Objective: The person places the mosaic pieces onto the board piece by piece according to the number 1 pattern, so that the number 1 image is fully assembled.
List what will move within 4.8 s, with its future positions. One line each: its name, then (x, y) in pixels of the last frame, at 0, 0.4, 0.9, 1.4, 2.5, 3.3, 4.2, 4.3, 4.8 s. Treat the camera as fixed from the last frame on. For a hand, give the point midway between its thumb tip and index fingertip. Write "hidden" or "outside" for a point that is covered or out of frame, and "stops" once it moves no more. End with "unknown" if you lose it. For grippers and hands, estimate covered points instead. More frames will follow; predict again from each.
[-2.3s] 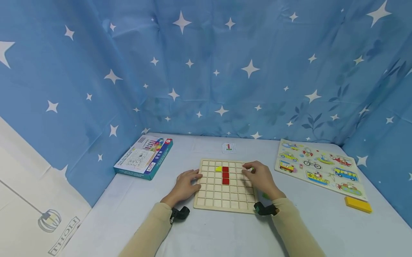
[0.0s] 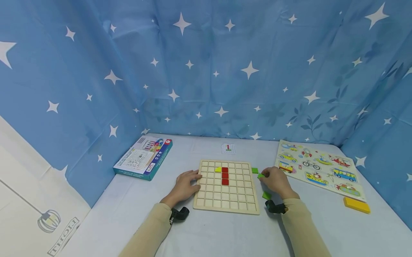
green square mosaic tile: (261, 176) (258, 172) (246, 173) (235, 176) (221, 185) (217, 187) stops
right hand: (265, 179) (261, 175) (250, 174) (239, 178) (223, 187) (219, 189) (219, 190) (219, 190) (224, 187)

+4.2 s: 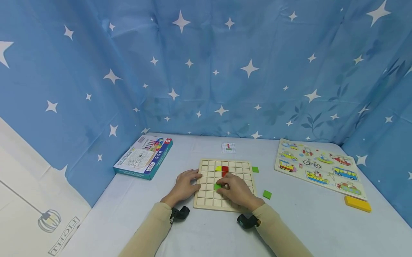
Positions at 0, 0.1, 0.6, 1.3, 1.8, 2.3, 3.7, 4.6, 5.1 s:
right hand: (219, 189) (219, 189) (225, 186) (251, 171) (261, 169) (260, 169) (260, 174) stops

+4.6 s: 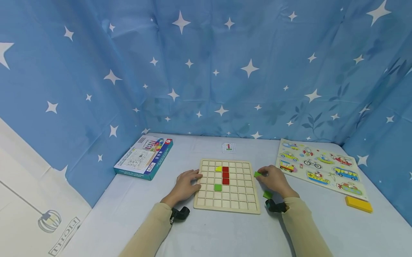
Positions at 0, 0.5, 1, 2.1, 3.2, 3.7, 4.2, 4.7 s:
green square mosaic tile: (257, 174) (257, 172) (246, 175) (229, 184) (226, 187) stops
right hand: (261, 176) (260, 174) (249, 175) (232, 187) (229, 189) (228, 189) (228, 190) (233, 183)

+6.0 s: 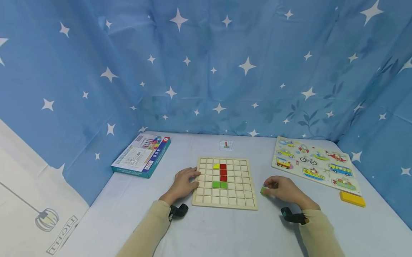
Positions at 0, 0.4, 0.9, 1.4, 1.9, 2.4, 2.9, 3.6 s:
green square mosaic tile: (265, 191) (263, 189) (259, 184) (248, 181) (239, 184) (233, 185) (232, 185) hidden
right hand: (267, 191) (268, 192) (263, 186) (253, 183) (242, 187) (237, 186) (235, 187) unknown

